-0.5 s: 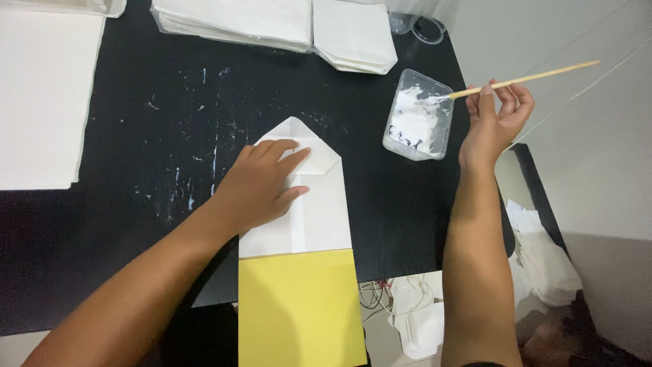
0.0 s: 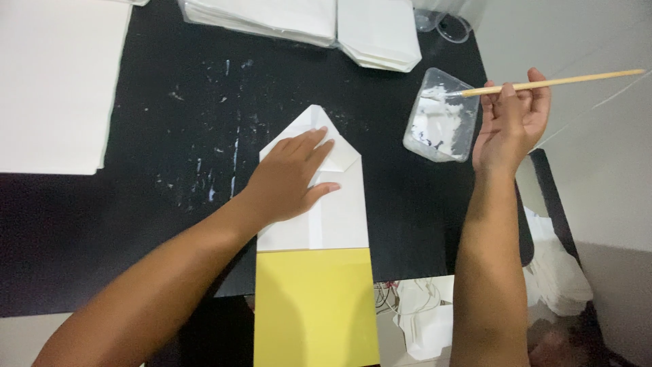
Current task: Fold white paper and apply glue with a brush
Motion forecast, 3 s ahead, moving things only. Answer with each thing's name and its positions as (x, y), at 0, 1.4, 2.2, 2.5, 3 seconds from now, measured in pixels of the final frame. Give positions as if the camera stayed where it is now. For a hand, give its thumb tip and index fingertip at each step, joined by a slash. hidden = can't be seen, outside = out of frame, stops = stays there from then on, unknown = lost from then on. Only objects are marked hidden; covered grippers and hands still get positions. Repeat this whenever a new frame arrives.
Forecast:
long wooden glue brush: (545, 84) (395, 106) (405, 90) stops
right hand: (507, 88)/(533, 76) (343, 120)/(353, 112) (358, 107)/(372, 96) (355, 103)/(366, 93) (357, 98)/(369, 92)

